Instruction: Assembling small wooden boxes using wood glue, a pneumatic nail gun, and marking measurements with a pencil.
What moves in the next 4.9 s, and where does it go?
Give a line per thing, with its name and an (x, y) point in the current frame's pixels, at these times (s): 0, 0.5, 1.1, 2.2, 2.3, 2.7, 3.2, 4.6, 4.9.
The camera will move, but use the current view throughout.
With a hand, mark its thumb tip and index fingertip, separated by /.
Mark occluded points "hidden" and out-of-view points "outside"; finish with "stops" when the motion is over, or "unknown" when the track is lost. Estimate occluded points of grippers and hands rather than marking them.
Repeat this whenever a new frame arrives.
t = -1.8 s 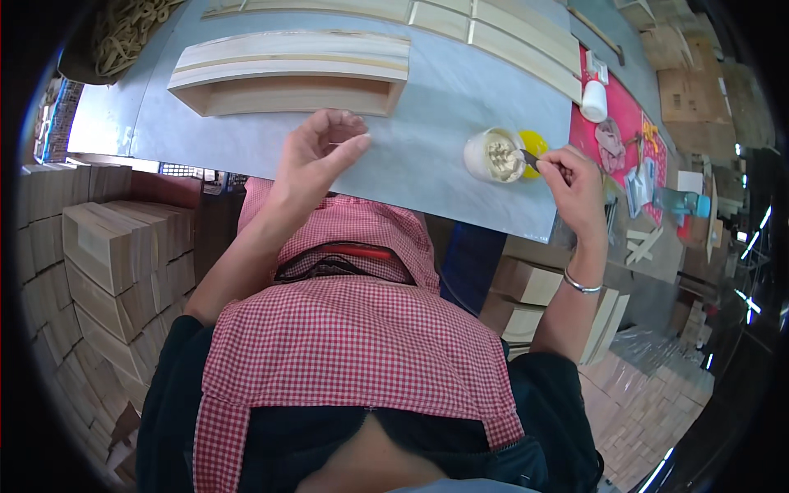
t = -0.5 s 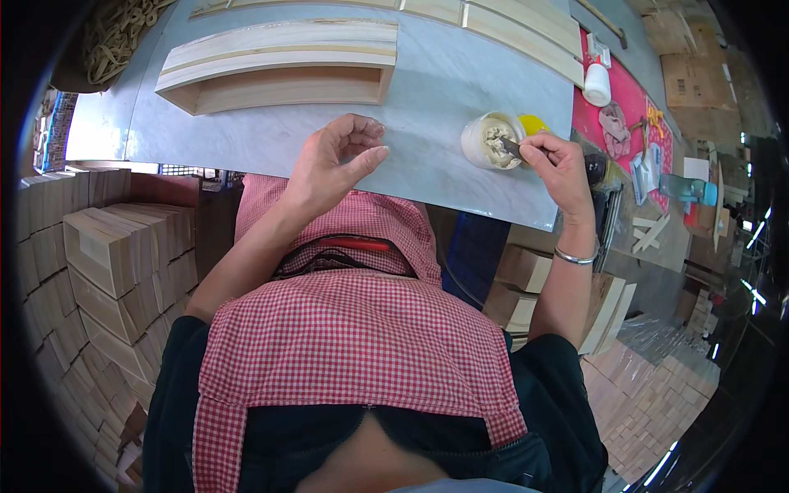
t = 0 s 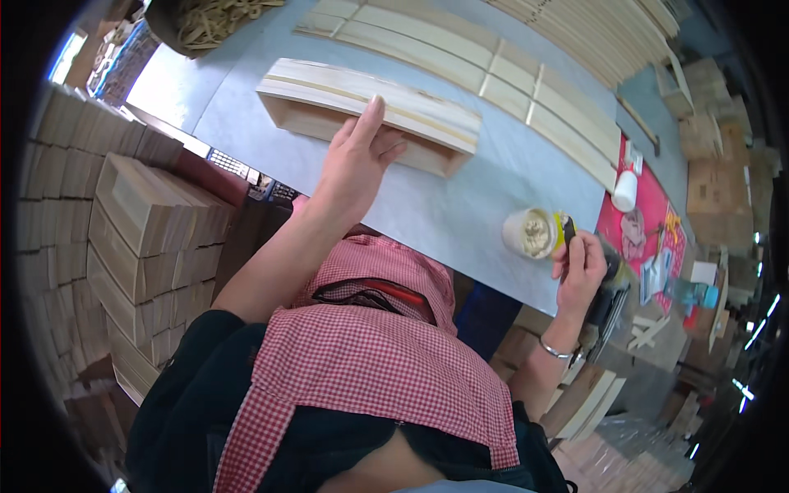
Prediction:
wooden box with base: (370, 115) (342, 129) (349, 134) (347, 131) (346, 130) (349, 131) (352, 131) hidden (352, 132)
metal putty blade: (570, 234) (457, 174) (381, 165) (386, 204) (382, 209) (379, 60) (370, 60) (374, 66) (368, 44)
left hand: (380, 113)/(391, 114) (320, 109)/(335, 114) (325, 124)/(340, 116) (322, 119)/(340, 111) (323, 121)/(341, 114) (327, 128)/(347, 122) (330, 126)/(352, 121) unknown
right hand: (572, 242)/(566, 235) (474, 195)/(460, 171) (402, 190)/(385, 166) (410, 199)/(388, 187) (409, 199)/(388, 187) (394, 81)/(381, 65) (386, 77)/(373, 64) (390, 72)/(375, 60) (387, 56)/(373, 46)

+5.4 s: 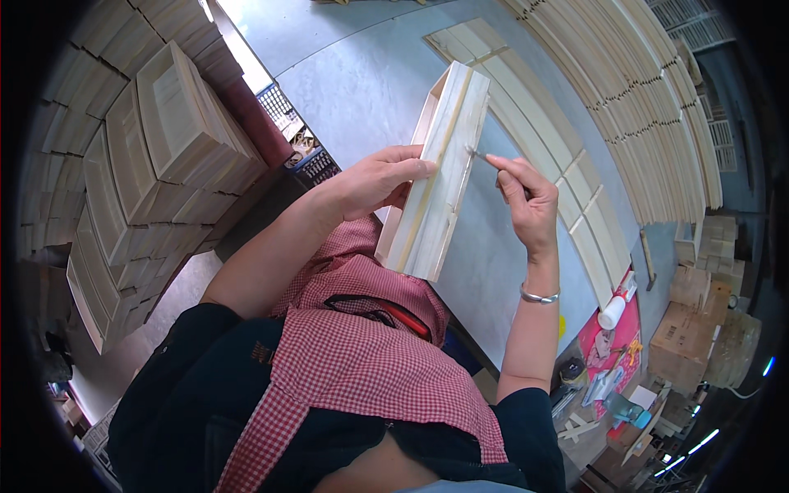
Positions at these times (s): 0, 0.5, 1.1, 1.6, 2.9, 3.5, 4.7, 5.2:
metal putty blade: (481, 157) (489, 132) (490, 113) (491, 134) (466, 191) (464, 220) (454, 228) (476, 173)
right hand: (499, 170)/(488, 154) (499, 154)/(493, 136) (503, 135)/(494, 120) (498, 161)/(491, 145) (488, 210)/(478, 193) (476, 246)/(470, 225) (470, 252)/(461, 232) (490, 203)/(483, 182)

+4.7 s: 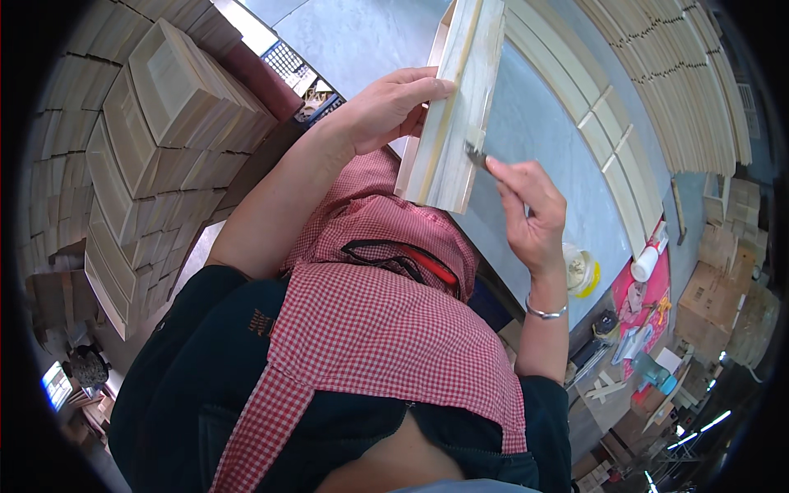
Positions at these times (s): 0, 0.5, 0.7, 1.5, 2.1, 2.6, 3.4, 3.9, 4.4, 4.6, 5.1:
wooden box with base: (454, 101) (452, 100) (452, 99) (452, 102) (422, 39) (399, 52) stops
metal putty blade: (478, 158) (497, 98) (492, 121) (477, 162) (571, 239) (565, 291) (561, 309) (641, 291) (610, 295) (607, 309) (601, 320)
white jar of wood filler: (574, 266) (574, 266) (574, 266) (574, 266) (574, 266) (569, 265) (565, 262) (561, 259) (556, 262) stops
yellow jar lid: (590, 277) (590, 277) (590, 277) (590, 277) (590, 277) (590, 277) (590, 277) (590, 277) (590, 277) (584, 286) (609, 284)
left hand: (446, 84)/(452, 87) (448, 84)/(452, 87) (449, 83)/(452, 85) (450, 84)/(453, 91) (412, 84)/(402, 74) (542, 279)/(587, 237) (544, 274)/(587, 243) (537, 271)/(580, 239) (547, 285)/(591, 254) (561, 290)/(590, 273) (594, 282)/(600, 276)
right hand: (498, 185)/(486, 161) (515, 130)/(506, 107) (511, 150)/(499, 127) (495, 188)/(486, 165) (561, 261)/(571, 240) (554, 308)/(567, 294) (562, 320)/(554, 312) (626, 298)/(633, 290) (599, 299)/(590, 294) (597, 310)/(585, 303) (589, 322)/(577, 312)

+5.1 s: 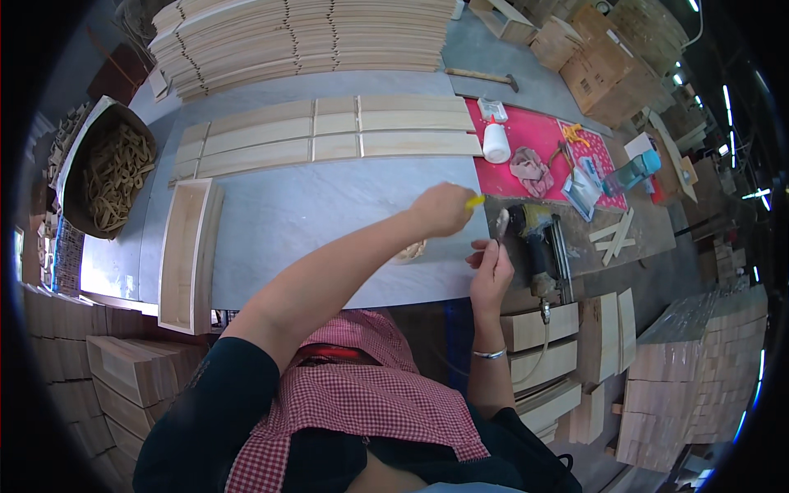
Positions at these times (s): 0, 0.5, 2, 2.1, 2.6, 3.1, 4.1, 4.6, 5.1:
wooden box with base: (189, 254) (189, 254) (189, 254) (189, 254) (189, 254) (189, 254) (189, 254) (189, 254) (159, 283)
metal putty blade: (502, 229) (476, 221) (434, 210) (425, 209) (408, 229) (508, 151) hidden hidden hidden
white jar of wood filler: (409, 248) hidden (403, 240) (403, 240) (401, 243) (492, 163) hidden hidden hidden
yellow jar lid: (473, 202) (416, 229) (410, 235) (413, 234) (406, 239) (504, 158) (537, 113) (514, 114) (514, 114)
left hand: (462, 216)/(465, 206) (419, 216)/(422, 220) (410, 265)/(392, 205) (405, 268)/(385, 207) (343, 288)/(322, 232) (337, 298)/(321, 246) (349, 298)/(335, 252) (189, 273)/(159, 257) (152, 310)/(153, 304)
right hand: (492, 244)/(476, 250) (441, 228)/(451, 232) (442, 225)/(441, 214) (436, 228)/(435, 216) (394, 260)/(423, 208) (487, 171)/(516, 144) (519, 114)/(538, 122) (468, 132)/(463, 133) (275, 209)/(273, 210)

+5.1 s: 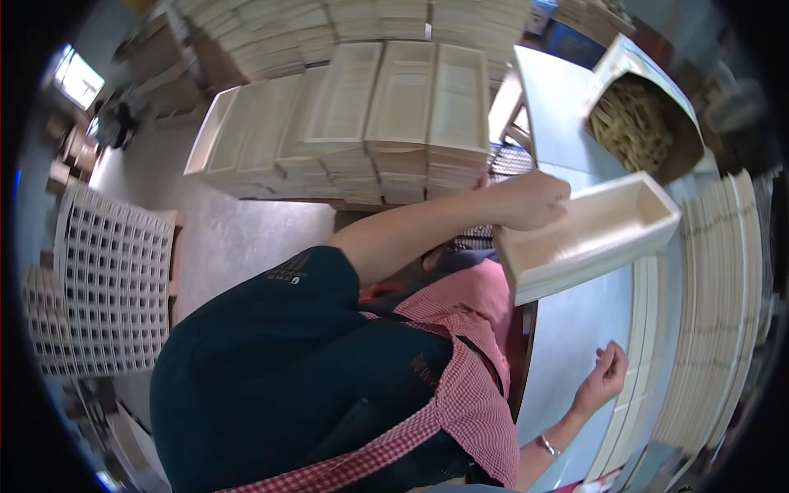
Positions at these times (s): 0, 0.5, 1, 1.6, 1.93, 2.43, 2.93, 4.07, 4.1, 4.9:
wooden box with base: (587, 237) (264, 92) (306, 105) hidden hidden hidden hidden hidden hidden hidden
grooved folding wooden frame strip: (636, 370) (636, 370) (636, 370) (623, 354) (623, 351) (630, 352) (584, 340) stops
left hand: (554, 208)/(553, 202) (243, 104)/(239, 99) (281, 109)/(276, 107) (553, 207)/(575, 178) (618, 248)/(645, 251) (597, 232)/(596, 234) (595, 276)/(591, 267) (550, 299)/(600, 270) stops
right hand: (608, 352)/(606, 347) (597, 325)/(593, 322) (595, 348)/(594, 343) (582, 454)/(597, 448) (581, 454)/(589, 451) (591, 448)/(605, 441) (569, 367)/(576, 366) (564, 350)/(572, 360) (564, 347)/(572, 357) (561, 305)/(570, 296)

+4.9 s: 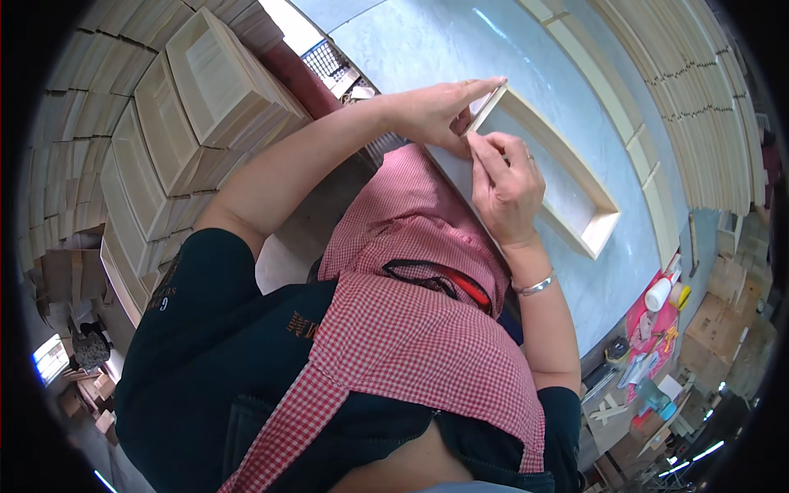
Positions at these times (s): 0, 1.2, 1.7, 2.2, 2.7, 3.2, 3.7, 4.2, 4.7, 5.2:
grooved folding wooden frame strip: (545, 170) (532, 147) (533, 156) (541, 164) (539, 165) (546, 173) (545, 175) (540, 172) (565, 181) (551, 180)
tan rubber band: hidden hidden outside (494, 99) (507, 104) (517, 171) (523, 196) (522, 194) (549, 201) (529, 203)
left hand: (463, 150)/(503, 81) (469, 164)/(503, 110) (468, 158)/(501, 103) (458, 159)/(493, 89) (459, 158)/(497, 95) (458, 154)/(494, 90) (451, 152)/(483, 84) (442, 144)/(479, 99) (490, 98)/(488, 115) (489, 106)/(477, 98)
right hand: (477, 155)/(477, 140) outside outside (515, 89)/(510, 84) (512, 130)/(510, 127) (513, 222)/(511, 217) (598, 242)/(612, 213) (595, 245)/(600, 227) (644, 234)/(639, 227) (629, 216)/(620, 216)

